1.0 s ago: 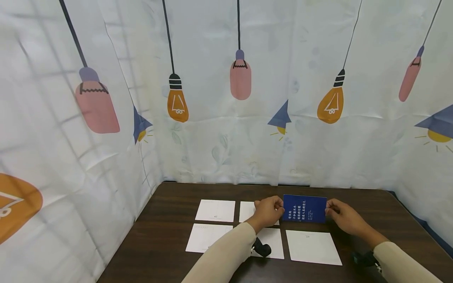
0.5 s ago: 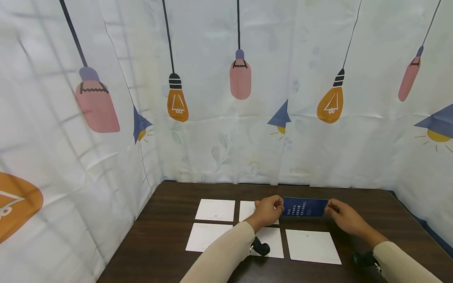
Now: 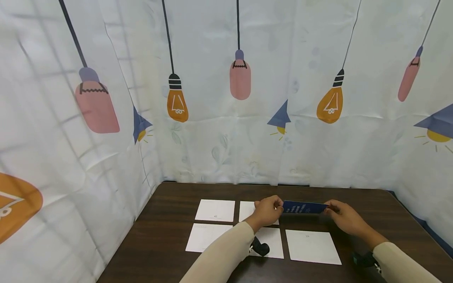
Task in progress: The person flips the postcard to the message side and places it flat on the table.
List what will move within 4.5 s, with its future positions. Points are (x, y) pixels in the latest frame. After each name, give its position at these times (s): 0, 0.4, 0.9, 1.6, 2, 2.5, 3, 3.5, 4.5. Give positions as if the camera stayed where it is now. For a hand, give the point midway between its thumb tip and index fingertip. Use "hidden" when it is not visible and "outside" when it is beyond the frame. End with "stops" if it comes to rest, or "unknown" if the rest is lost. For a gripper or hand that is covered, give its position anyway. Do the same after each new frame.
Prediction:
blue and white postcard: (304, 208) (305, 208) (307, 210) (304, 213) (303, 213) stops
left hand: (277, 209) (277, 210) (278, 209) (280, 214) (281, 217) (281, 220) (281, 221) (280, 220) (264, 209)
right hand: (319, 212) (319, 212) (318, 213) (315, 216) (314, 219) (314, 220) (314, 221) (314, 222) (314, 212)

